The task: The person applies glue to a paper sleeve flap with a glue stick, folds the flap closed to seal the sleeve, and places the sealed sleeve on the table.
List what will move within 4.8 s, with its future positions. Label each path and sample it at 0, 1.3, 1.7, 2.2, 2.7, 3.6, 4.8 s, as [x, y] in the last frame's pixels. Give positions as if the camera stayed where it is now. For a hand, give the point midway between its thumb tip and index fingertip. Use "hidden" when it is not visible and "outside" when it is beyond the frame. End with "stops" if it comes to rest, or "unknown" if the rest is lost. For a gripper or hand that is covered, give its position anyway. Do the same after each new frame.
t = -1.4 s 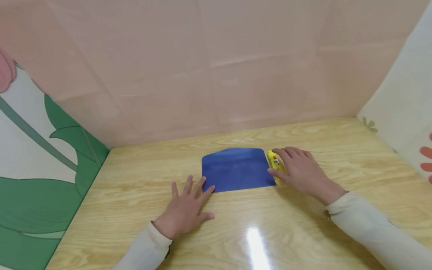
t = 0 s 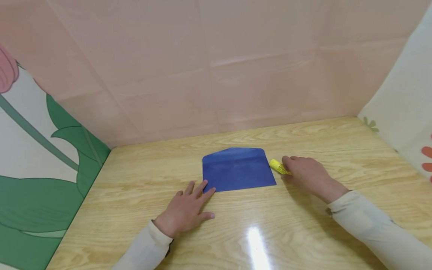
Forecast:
yellow glue stick: [281, 169] [261, 177] [253, 180] [246, 189] [243, 193] stops
yellow glue stick cap: [273, 164] [247, 176] [240, 179] [232, 190] [229, 194] stops
left hand: [223, 202] [225, 201] [235, 196] [239, 192] [240, 195] stops
right hand: [294, 175] [267, 177] [258, 180] [251, 193] [247, 196] [247, 199] [249, 202]

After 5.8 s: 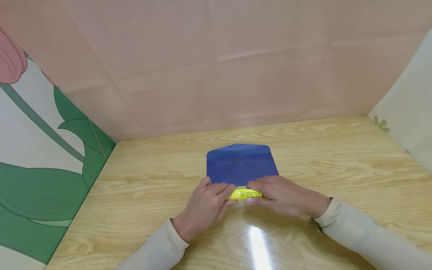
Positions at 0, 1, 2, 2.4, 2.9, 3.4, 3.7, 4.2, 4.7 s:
right hand: [258, 201] [258, 201] [254, 198] [254, 196] [253, 193] stops

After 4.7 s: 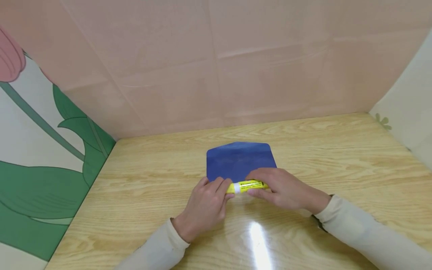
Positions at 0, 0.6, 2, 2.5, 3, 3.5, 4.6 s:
yellow glue stick cap: [230, 188] [229, 187] [227, 185] [228, 183] [228, 184] [229, 185] [226, 178]
left hand: [240, 188] [239, 186] [237, 183] [236, 183] [237, 185] [238, 185] [234, 178]

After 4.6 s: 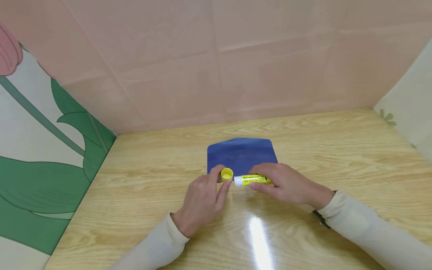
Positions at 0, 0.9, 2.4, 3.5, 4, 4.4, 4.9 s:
yellow glue stick cap: [227, 175] [217, 165] [194, 174] [196, 177] stops
left hand: [236, 175] [228, 167] [202, 177] [205, 179] [210, 182] [217, 183] [229, 177]

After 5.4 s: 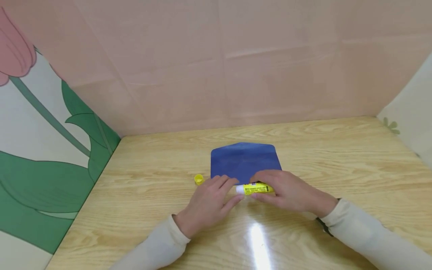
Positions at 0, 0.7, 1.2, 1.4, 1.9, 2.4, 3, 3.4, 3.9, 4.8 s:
yellow glue stick: [255, 188] [252, 193] [252, 193] [251, 192] [248, 189] [243, 184] [246, 188] stops
right hand: [259, 193] [256, 197] [256, 197] [258, 196] [261, 193] [263, 184] [268, 189] [271, 192] stops

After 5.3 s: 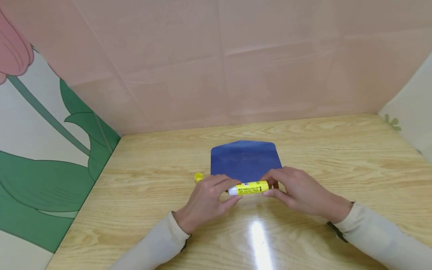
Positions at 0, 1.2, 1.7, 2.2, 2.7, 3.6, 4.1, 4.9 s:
right hand: [271, 190] [273, 191] [277, 191] [278, 192] [277, 192] [278, 188] [278, 187] [267, 180]

